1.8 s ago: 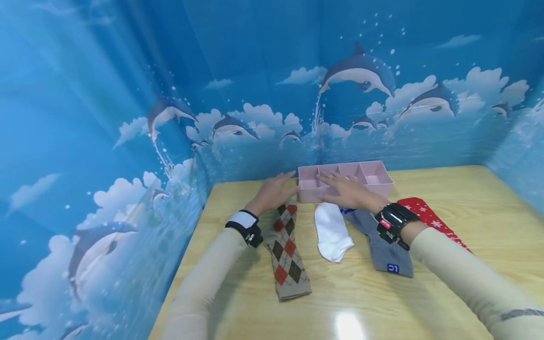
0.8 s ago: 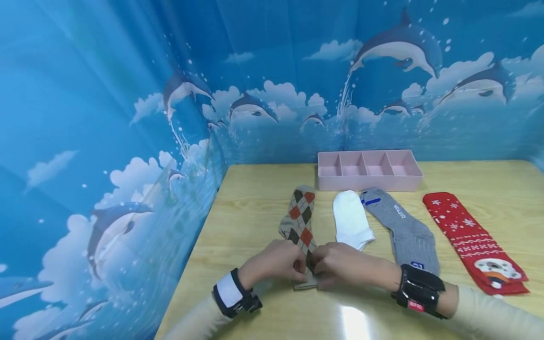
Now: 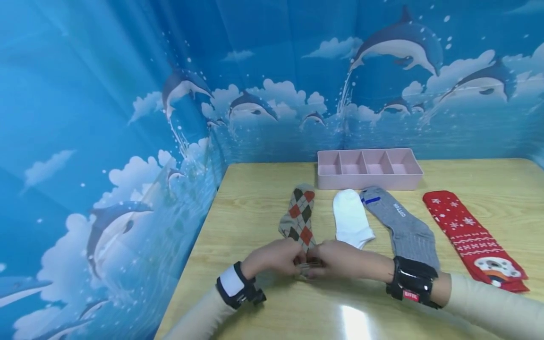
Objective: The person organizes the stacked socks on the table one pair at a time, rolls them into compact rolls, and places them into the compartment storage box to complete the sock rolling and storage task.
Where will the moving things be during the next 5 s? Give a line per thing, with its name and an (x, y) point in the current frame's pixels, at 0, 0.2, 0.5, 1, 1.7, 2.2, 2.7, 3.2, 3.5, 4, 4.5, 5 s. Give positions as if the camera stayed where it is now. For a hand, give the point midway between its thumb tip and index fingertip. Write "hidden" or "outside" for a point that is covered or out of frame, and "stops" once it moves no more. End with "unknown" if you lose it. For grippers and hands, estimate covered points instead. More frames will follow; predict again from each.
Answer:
brown argyle socks: (299, 230) (300, 228) (300, 227) (299, 225) (299, 225) (300, 221) (299, 220) (299, 219) (298, 216) stops
left hand: (297, 270) (298, 269) (298, 264) (298, 273) (297, 262) (297, 255) (296, 251) (295, 245) (297, 244) (296, 239) (296, 234) (294, 239)
right hand: (310, 273) (313, 272) (313, 268) (307, 259) (311, 264) (307, 252) (304, 256) (305, 249) (304, 246) (299, 239) (297, 236) (296, 232)

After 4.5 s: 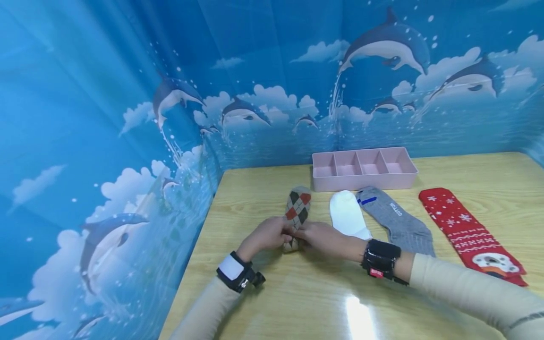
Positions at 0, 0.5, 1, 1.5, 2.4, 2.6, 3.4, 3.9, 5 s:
brown argyle socks: (296, 218) (296, 215) (299, 215) (297, 215) (296, 215) (296, 215) (295, 215) (297, 213) (298, 207)
left hand: (292, 238) (291, 243) (285, 239) (286, 238) (288, 237) (288, 232) (291, 218) (292, 223) (293, 207)
right hand: (294, 240) (292, 236) (297, 242) (298, 236) (295, 229) (294, 228) (296, 225) (299, 220) (302, 218)

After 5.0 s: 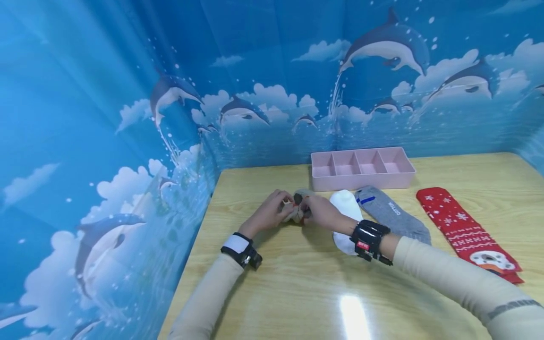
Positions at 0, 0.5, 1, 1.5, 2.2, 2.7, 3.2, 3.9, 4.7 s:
right hand: (303, 218) (307, 211) (302, 213) (307, 214) (308, 206) (307, 202) (305, 203) (306, 201) (302, 199)

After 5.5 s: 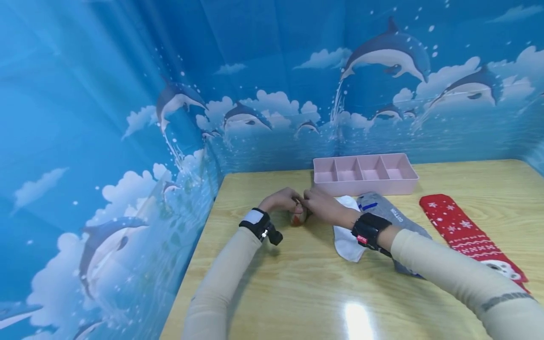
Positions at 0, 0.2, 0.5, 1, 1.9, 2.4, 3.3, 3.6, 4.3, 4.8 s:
brown argyle socks: (298, 213) (298, 213) (299, 214) (298, 218) (328, 167) (321, 159) (318, 170) (318, 173) (322, 174) (323, 174)
left hand: (300, 209) (301, 204) (299, 205) (299, 211) (310, 175) (312, 187) (313, 187) (314, 186) (314, 184) (312, 181)
right hand: (302, 212) (302, 217) (304, 216) (304, 219) (335, 165) (325, 153) (319, 175) (321, 176) (326, 178) (326, 177)

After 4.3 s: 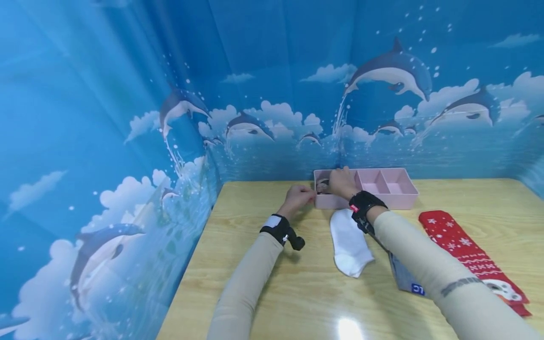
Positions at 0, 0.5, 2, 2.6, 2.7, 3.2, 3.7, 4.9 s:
white ankle socks: (348, 243) (348, 243) (352, 238) (353, 235) stops
left hand: (314, 195) (313, 192) (351, 277) (349, 261) (348, 260) (349, 266) stops
right hand: (327, 189) (327, 188) (364, 266) (361, 258) (360, 257) (359, 260) (359, 258) (360, 254)

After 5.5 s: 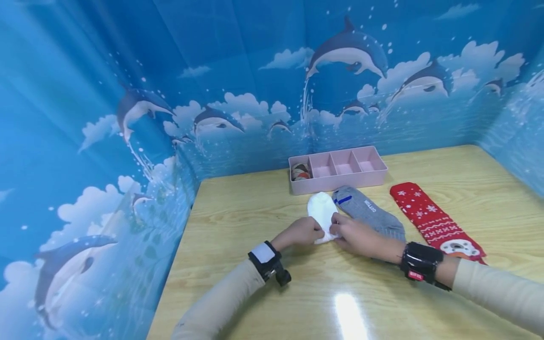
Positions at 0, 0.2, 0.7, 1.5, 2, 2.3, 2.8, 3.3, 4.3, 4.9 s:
left hand: (317, 238) (320, 236) (320, 232) (323, 238) (317, 231) (317, 230) (320, 236) (316, 225) stops
right hand: (333, 239) (335, 240) (334, 239) (334, 237) (327, 230) (328, 235) (326, 232) (327, 227) (325, 226) (321, 222)

